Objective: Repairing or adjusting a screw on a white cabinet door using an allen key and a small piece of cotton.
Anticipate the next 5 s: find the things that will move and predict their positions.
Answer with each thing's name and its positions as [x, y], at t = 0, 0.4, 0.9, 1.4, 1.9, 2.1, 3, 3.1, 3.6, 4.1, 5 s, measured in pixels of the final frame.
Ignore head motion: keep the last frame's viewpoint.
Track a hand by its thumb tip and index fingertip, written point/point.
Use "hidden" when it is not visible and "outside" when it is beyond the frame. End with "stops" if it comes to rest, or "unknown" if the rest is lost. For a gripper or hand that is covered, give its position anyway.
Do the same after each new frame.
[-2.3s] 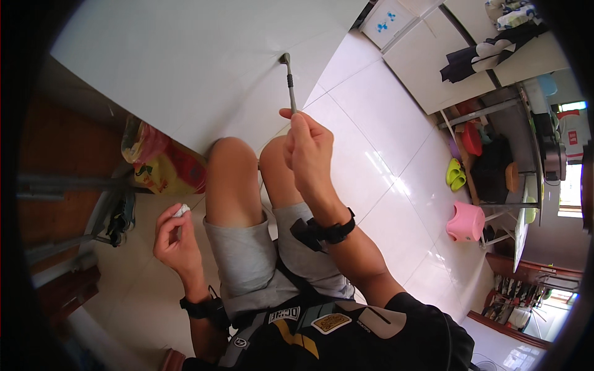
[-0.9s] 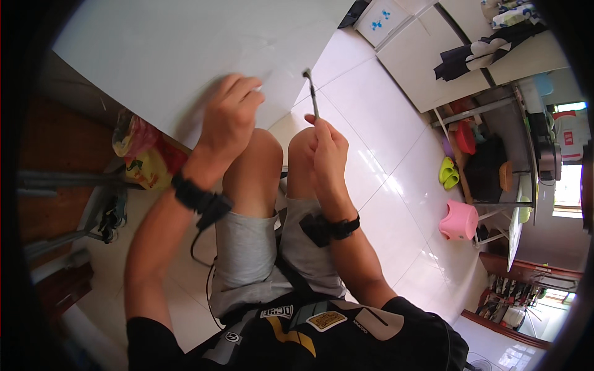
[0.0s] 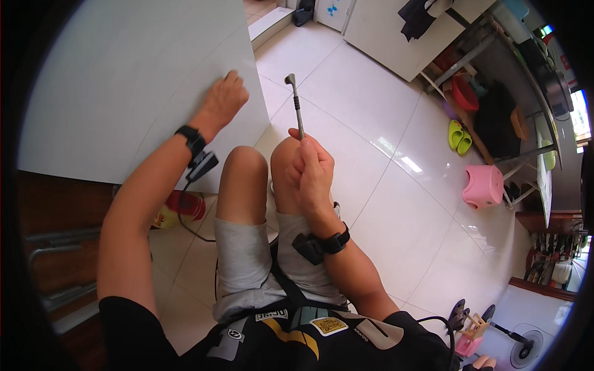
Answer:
slim metal tool with black band: [297, 105] [203, 151] [187, 146] [188, 115] [244, 70] [212, 102] [196, 142] [212, 123] [175, 188] [195, 150] [208, 128]
small white cotton piece: hidden hidden hidden [198, 240] [200, 243] [201, 244] [205, 245] [206, 244] [191, 219] [171, 178] [187, 252]
left hand: [235, 94]/[233, 97] [194, 220]/[195, 219] [200, 262]/[200, 258] [200, 237]/[201, 234] [204, 240]/[205, 237] [205, 241]/[206, 239] [209, 243]/[208, 240] [210, 243]/[209, 240] [213, 242]/[211, 242] [172, 187]/[174, 184] [205, 278]/[207, 277]
right hand: [305, 139]/[291, 132] [226, 170]/[218, 155] [205, 169]/[200, 158] [202, 139]/[196, 139] [240, 99]/[236, 100] [223, 127]/[220, 123] [205, 172]/[202, 162] [211, 162]/[210, 152] [195, 209]/[191, 190] [207, 178]/[203, 171] [213, 154]/[204, 153]

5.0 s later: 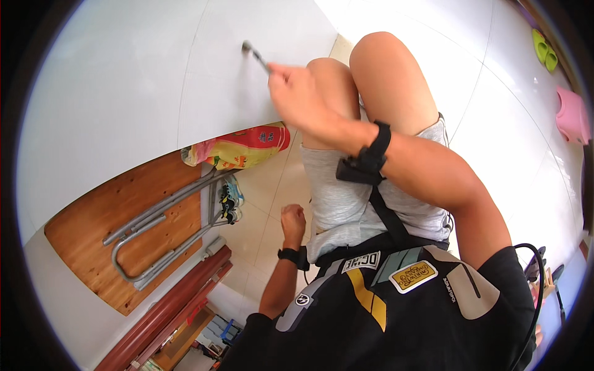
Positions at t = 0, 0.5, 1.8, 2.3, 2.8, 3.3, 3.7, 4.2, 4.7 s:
slim metal tool with black band: [257, 56] [267, 37] [297, 8] [308, 3] [297, 9] outside [290, 5] [296, 9] outside
small white cotton piece: [275, 189] [288, 209] hidden hidden hidden hidden hidden hidden hidden
left hand: [298, 210]/[300, 209] [292, 206]/[293, 204] outside outside [257, 93]/[260, 94] [297, 190]/[299, 188] [293, 186]/[294, 183] [260, 67]/[264, 63] outside
right hand: [273, 81]/[263, 83] [287, 60]/[276, 70] [304, 24]/[293, 26] [314, 22]/[305, 21] [303, 31]/[298, 38] [299, 22]/[303, 26] [300, 28]/[304, 32] [317, 30]/[322, 40] [336, 3]/[329, 16]

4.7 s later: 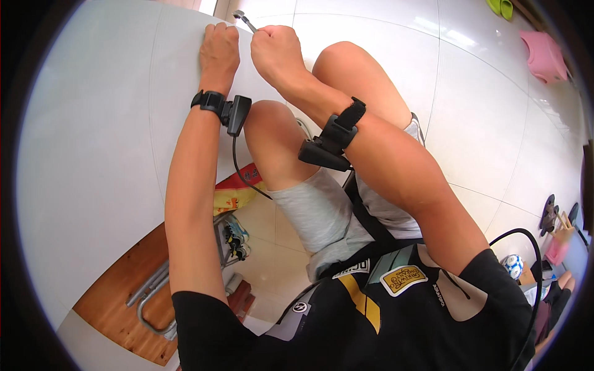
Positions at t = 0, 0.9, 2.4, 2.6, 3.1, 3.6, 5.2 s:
slim metal tool with black band: [246, 20] [227, 122] [201, 94] [191, 113] [174, 186] [176, 175] [190, 123]
small white cotton piece: hidden hidden hidden [256, 163] [235, 203] [175, 225] [90, 238]
left hand: [230, 39]/[231, 40] [273, 204]/[275, 201] [230, 156]/[231, 154] [251, 163]/[252, 161] [242, 205]/[237, 204] [182, 222]/[181, 228] [100, 241]/[97, 242]
right hand: [263, 40]/[261, 55] [248, 117]/[242, 114] [236, 92]/[222, 89] [229, 115]/[214, 110] [220, 186]/[190, 178] [222, 181]/[193, 173] [228, 131]/[210, 116]

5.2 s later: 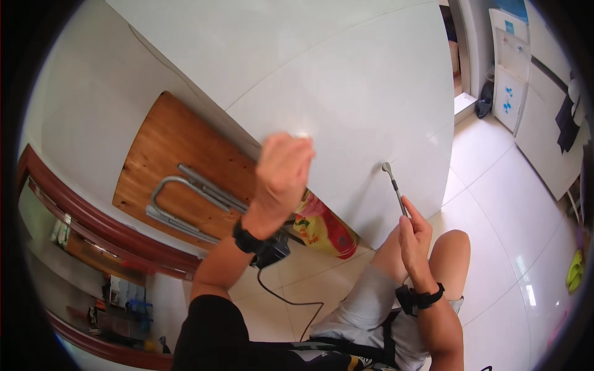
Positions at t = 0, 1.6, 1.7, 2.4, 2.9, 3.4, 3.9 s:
slim metal tool with black band: [395, 187] [293, 142] [297, 147] [299, 122] [298, 121] [294, 129] [335, 150]
small white cotton piece: [302, 137] [345, 263] [344, 262] [344, 258] [346, 260] [350, 257] [250, 137]
left hand: [299, 148]/[306, 148] [345, 272]/[341, 274] [345, 270]/[340, 273] [342, 264]/[340, 267] [349, 261]/[345, 265] [349, 263]/[346, 267] [255, 146]/[249, 152]
right hand: [406, 218]/[405, 199] [326, 186]/[305, 153] [328, 188]/[308, 156] [329, 173]/[310, 137] [327, 174]/[311, 142] [327, 180]/[309, 150] [360, 194]/[349, 167]

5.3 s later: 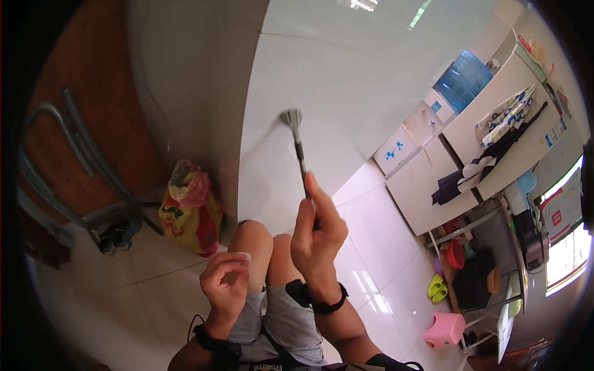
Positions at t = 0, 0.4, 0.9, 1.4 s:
slim metal tool with black band: [300, 151] [293, 150] [301, 147] [320, 115]
small white cotton piece: [246, 257] [249, 266] [217, 248] [229, 244]
left hand: [247, 266]/[246, 270] [247, 273]/[246, 277] [215, 255]/[212, 260] [229, 250]/[225, 255]
right hand: [309, 200]/[311, 170] [301, 197]/[303, 167] [305, 193]/[309, 165] [320, 171]/[331, 139]

